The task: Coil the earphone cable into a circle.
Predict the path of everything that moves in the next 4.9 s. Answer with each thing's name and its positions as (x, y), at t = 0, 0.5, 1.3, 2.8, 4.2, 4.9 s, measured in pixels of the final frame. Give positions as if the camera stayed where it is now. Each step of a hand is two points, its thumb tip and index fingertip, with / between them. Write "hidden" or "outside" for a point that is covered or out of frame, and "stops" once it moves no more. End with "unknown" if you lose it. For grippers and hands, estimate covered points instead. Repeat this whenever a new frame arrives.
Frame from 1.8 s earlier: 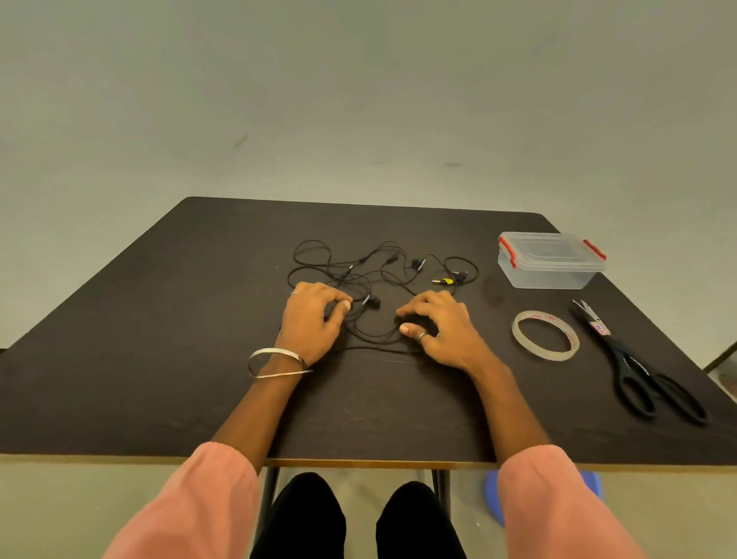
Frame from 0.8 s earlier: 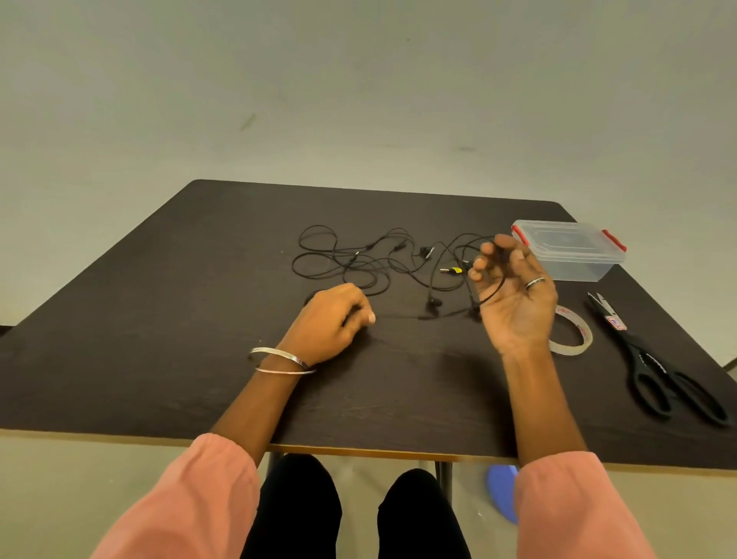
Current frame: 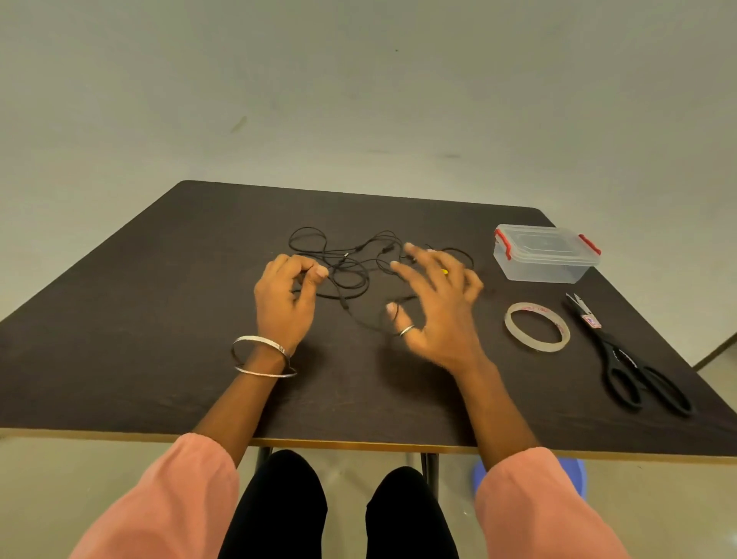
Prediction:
black earphones with plain plug: (351, 290) (360, 287) (338, 286) (480, 299) (474, 314) (465, 311)
left hand: (320, 264)/(320, 273) (289, 254)/(293, 266) (323, 265)/(322, 275) (298, 231)/(307, 237) (300, 238)/(310, 262) (324, 278)/(343, 281)
right hand: (393, 303)/(394, 265) (424, 293)/(405, 301) (347, 284)/(341, 285) (553, 213)/(540, 197) (504, 238)/(514, 236) (363, 261)/(353, 260)

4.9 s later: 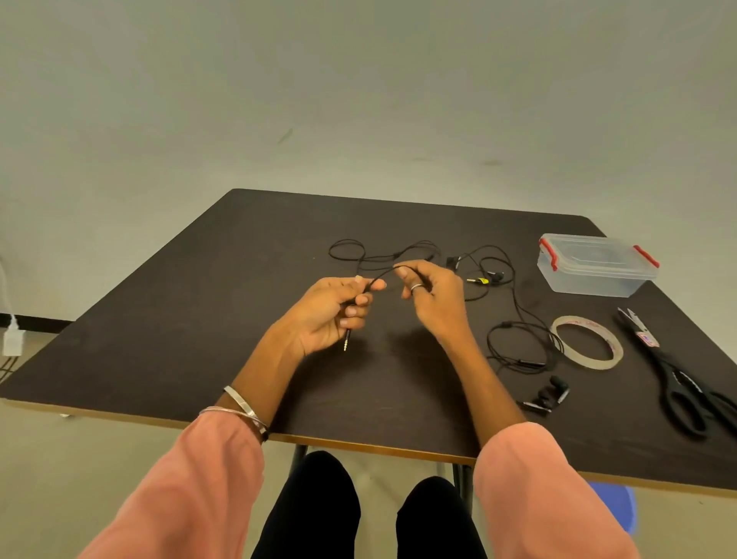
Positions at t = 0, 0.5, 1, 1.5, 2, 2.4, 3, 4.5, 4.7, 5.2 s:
black earphones with plain plug: (507, 323) (500, 331) (499, 330) (500, 335) (482, 324) (484, 325) (393, 321) (383, 314) (388, 318) (368, 295)
left hand: (365, 284)/(384, 288) (348, 285)/(348, 259) (380, 330)/(390, 287) (385, 337)/(401, 297) (350, 287)/(334, 248) (350, 284)/(336, 251) (388, 351)/(407, 303) (375, 340)/(388, 288) (382, 349)/(399, 302) (375, 319)/(382, 275)
right hand: (404, 269)/(393, 268) (359, 318)/(353, 302) (394, 285)/(395, 283) (394, 278)/(394, 281) (368, 326)/(361, 319) (371, 322)/(362, 321) (402, 269)/(409, 277) (397, 288)/(396, 284) (402, 274)/(400, 264) (397, 287)/(390, 284)

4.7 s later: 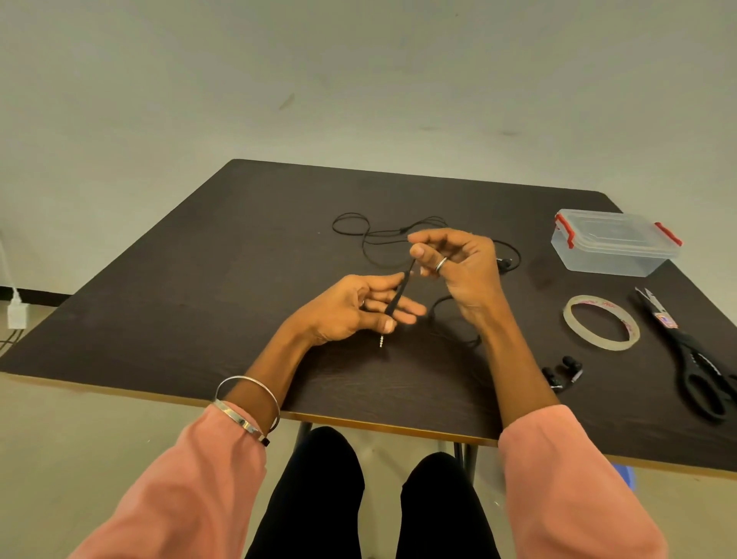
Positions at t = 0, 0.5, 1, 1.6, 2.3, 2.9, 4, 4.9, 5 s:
black earphones with plain plug: (398, 294) (378, 270) (358, 257) (356, 260) (399, 289) (380, 267) (345, 251) (395, 279) (394, 278)
left hand: (391, 326)/(409, 278) (385, 295)/(393, 250) (366, 269)/(353, 225) (361, 272)/(360, 235) (388, 322)/(412, 277) (381, 302)/(398, 248) (351, 257)/(348, 219) (382, 275)/(405, 277) (380, 267)/(405, 278)
right hand: (414, 248)/(412, 238) (408, 262)/(401, 259) (377, 306)/(363, 298) (383, 304)/(373, 301) (415, 265)/(410, 243) (411, 280)/(408, 274) (386, 295)/(374, 292) (435, 245)/(436, 229) (435, 243)/(439, 231)

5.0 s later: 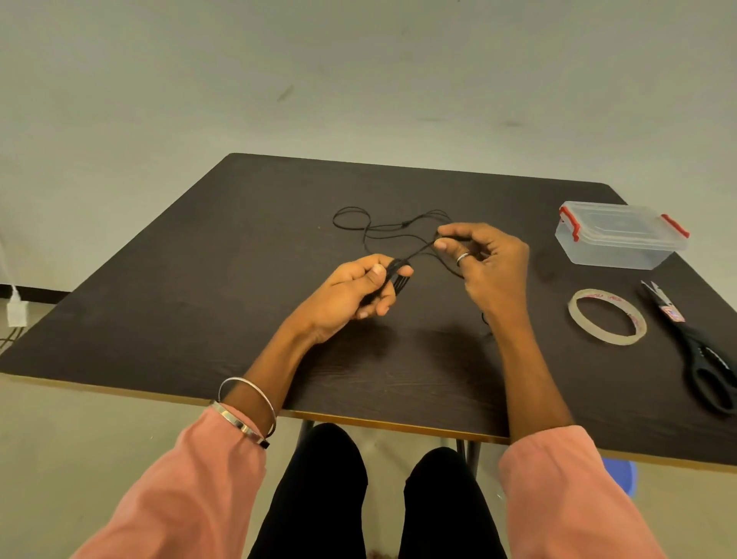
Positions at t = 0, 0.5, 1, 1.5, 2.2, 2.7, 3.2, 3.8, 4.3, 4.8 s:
black earphones with plain plug: (396, 274) (352, 249) (338, 253) (401, 285) (395, 291) (390, 291) (391, 289) (384, 285) (381, 289) (447, 306)
left hand: (382, 263)/(408, 274) (329, 232)/(360, 227) (329, 236)/(341, 218) (389, 285)/(413, 292) (386, 270)/(398, 286) (385, 271)/(386, 262) (384, 264)/(389, 265) (377, 260)/(383, 255) (367, 257)/(378, 262) (418, 267)/(430, 269)
right hand: (438, 238)/(442, 226) (401, 279)/(400, 282) (363, 311)/(360, 298) (411, 274)/(398, 266) (420, 275)/(395, 259) (407, 278)/(394, 276) (399, 284)/(393, 270) (398, 286)/(397, 258) (397, 299)/(399, 274) (451, 304)/(449, 270)

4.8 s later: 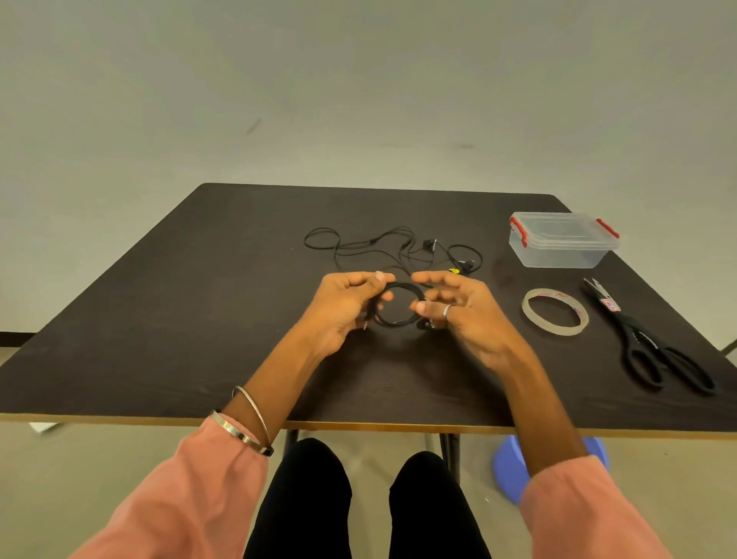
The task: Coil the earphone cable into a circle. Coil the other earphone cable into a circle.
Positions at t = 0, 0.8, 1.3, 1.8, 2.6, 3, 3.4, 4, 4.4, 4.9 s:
black earphones with plain plug: (398, 304) (458, 319) stops
black earphones with yellow-banded plug: (394, 247) (394, 247) (394, 247) (360, 229) (350, 189) (349, 178) (370, 236) (349, 188) (344, 196) (342, 206)
left hand: (384, 278)/(395, 279) (429, 293)/(428, 293) (358, 274)/(366, 270) (391, 257)/(393, 247) (224, 111)/(237, 113) (196, 121)/(199, 116) (332, 169)/(303, 164) (248, 130)/(270, 147) (197, 97)/(232, 116) (255, 163)/(272, 178)
right hand: (415, 309)/(412, 279) (479, 291)/(482, 306) (421, 281)/(434, 273) (374, 228)/(375, 208) (391, 236)/(396, 234) (433, 199)/(438, 212) (391, 145)/(381, 138) (387, 219)/(386, 213) (409, 260)/(411, 263) (441, 170)/(424, 166)

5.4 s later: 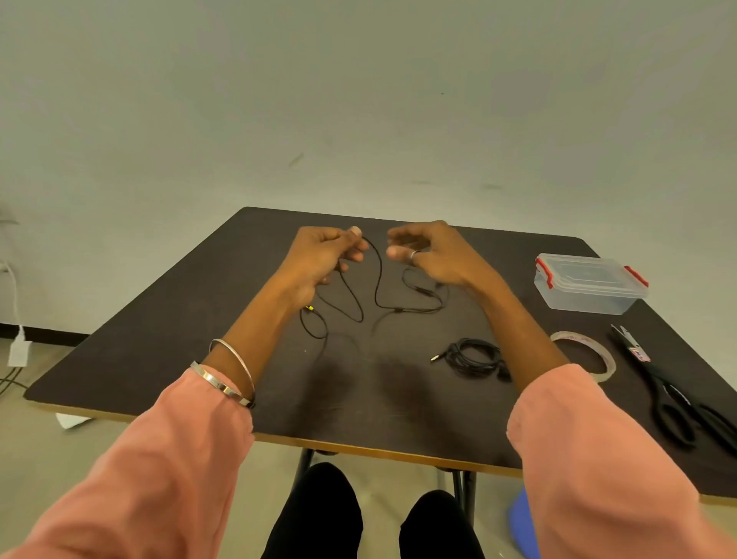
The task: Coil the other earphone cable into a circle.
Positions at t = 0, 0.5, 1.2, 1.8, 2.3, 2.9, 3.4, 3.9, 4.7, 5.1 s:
black earphones with yellow-banded plug: (378, 294) (398, 280) (404, 265) (387, 272) (371, 269) (407, 284) (391, 297) (374, 293) (337, 301) (347, 291)
left hand: (358, 225)/(366, 246) (306, 240)/(309, 235) (339, 242)/(345, 258) (352, 265)/(358, 285) (339, 264)/(353, 273) (331, 269)/(327, 252) (362, 306)/(363, 268) (373, 324)/(391, 288) (310, 260)/(303, 243) (346, 285)/(339, 252)
right hand: (390, 251)/(388, 235) (470, 241)/(481, 246) (406, 225)/(398, 228) (376, 278)/(363, 238) (377, 266)/(376, 268) (347, 301)/(344, 293) (369, 266)/(377, 267) (375, 261)/(387, 262) (351, 311)/(338, 304) (358, 282)/(356, 285)

